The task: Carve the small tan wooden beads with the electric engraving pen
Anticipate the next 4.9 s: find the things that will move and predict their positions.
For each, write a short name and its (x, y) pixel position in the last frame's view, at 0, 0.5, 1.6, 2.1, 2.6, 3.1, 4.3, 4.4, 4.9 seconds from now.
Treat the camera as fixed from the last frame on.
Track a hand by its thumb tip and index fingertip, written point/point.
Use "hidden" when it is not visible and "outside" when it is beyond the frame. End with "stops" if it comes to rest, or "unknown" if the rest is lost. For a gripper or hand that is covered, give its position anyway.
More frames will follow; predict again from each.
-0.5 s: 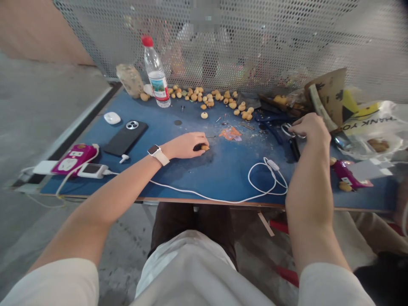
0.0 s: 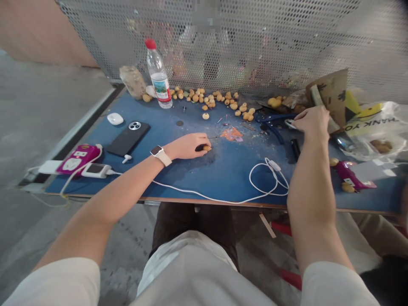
metal scissors with black and white handles: (290, 123) hidden (207, 127) stops
small tan gourd-shaped bead: (207, 148) (207, 147) (200, 119) (199, 116) stops
left hand: (206, 151)/(208, 151) (206, 151)/(208, 151) (204, 122)/(200, 121) (202, 118)/(203, 120) (202, 119)/(203, 119) (203, 117)/(202, 120) (206, 118)/(198, 114) (207, 119)/(198, 115) (203, 114)/(203, 112)

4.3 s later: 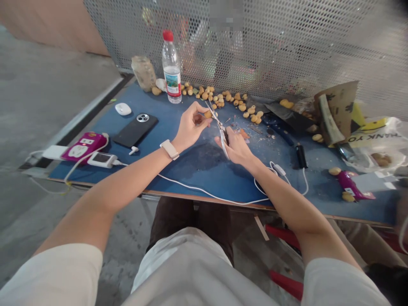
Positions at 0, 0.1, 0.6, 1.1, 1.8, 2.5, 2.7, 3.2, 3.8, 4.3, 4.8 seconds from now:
left hand: (217, 116)/(209, 112) (218, 117)/(209, 113) (214, 112)/(213, 110) (212, 119)/(209, 114) (214, 108)/(211, 109) (215, 110)/(208, 120) (215, 109)/(207, 119) (215, 111)/(206, 112) (216, 119)/(208, 114) (216, 118)/(207, 113) (215, 113)/(209, 108)

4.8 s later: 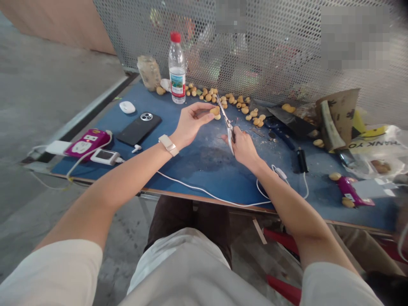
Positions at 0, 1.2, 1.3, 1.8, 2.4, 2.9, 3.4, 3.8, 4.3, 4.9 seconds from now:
left hand: (219, 114)/(212, 109) (215, 116)/(212, 112) (215, 115)/(212, 111) (218, 113)/(210, 113) (217, 117)/(210, 117) (216, 116)/(210, 114) (217, 114)/(210, 113) (213, 113)/(207, 121) (207, 108)/(208, 121) (215, 113)/(208, 126)
right hand: (218, 133)/(228, 138) (215, 136)/(226, 140) (215, 136)/(226, 140) (215, 138)/(226, 139) (215, 138)/(226, 139) (216, 138)/(226, 140) (216, 137)/(225, 140) (216, 140)/(225, 142) stops

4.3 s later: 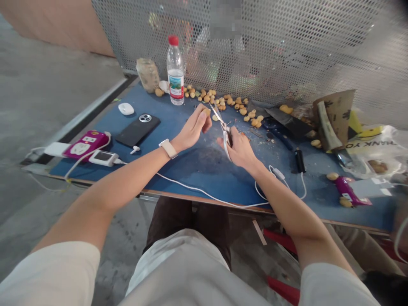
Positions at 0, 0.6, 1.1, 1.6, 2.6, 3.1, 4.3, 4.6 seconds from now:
small tan gourd-shaped bead: (207, 111) (210, 117) (213, 119) (211, 122) (214, 128) (214, 125) stops
left hand: (204, 110)/(206, 122) (212, 114)/(207, 127) (213, 116)/(208, 128) (214, 101)/(206, 127) (221, 116)/(206, 135) (216, 108)/(206, 134) (223, 117)/(205, 135) (222, 114)/(206, 134)
right hand: (213, 139)/(227, 140) (213, 142)/(226, 141) (212, 140)/(225, 141) (214, 142)/(226, 139) (214, 144)/(224, 137) (210, 148)/(222, 137) (217, 145)/(224, 136) (219, 145)/(224, 136)

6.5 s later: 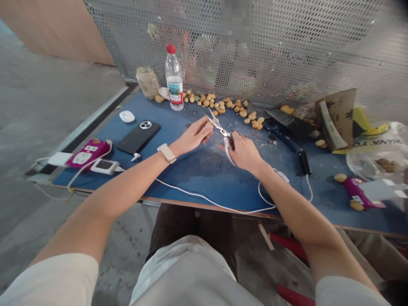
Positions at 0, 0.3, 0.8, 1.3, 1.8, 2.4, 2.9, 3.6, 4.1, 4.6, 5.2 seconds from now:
left hand: (216, 122)/(207, 131) (215, 121)/(206, 131) (216, 118)/(206, 123) (213, 125)/(204, 125) (216, 126)/(206, 123) (217, 127)/(209, 121) (215, 119)/(212, 115) (211, 114)/(211, 113) (212, 115)/(207, 118) (217, 117)/(207, 122) (216, 121)/(207, 123)

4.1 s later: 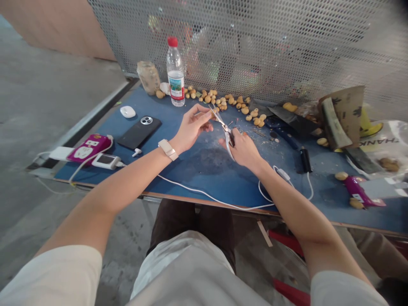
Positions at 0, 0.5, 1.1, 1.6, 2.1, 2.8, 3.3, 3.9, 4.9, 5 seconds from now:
small tan gourd-shaped bead: (212, 113) (211, 116) (211, 116) (210, 115) (210, 117) (210, 117) (210, 121) hidden (210, 121) (210, 121)
left hand: (214, 111)/(208, 115) (218, 113)/(208, 118) (217, 117)/(208, 120) (217, 118)/(206, 117) (218, 121)/(205, 117) (218, 122)/(204, 119) (206, 128)/(206, 135) (211, 135)/(208, 143) (217, 124)/(207, 119) (217, 124)/(208, 119)

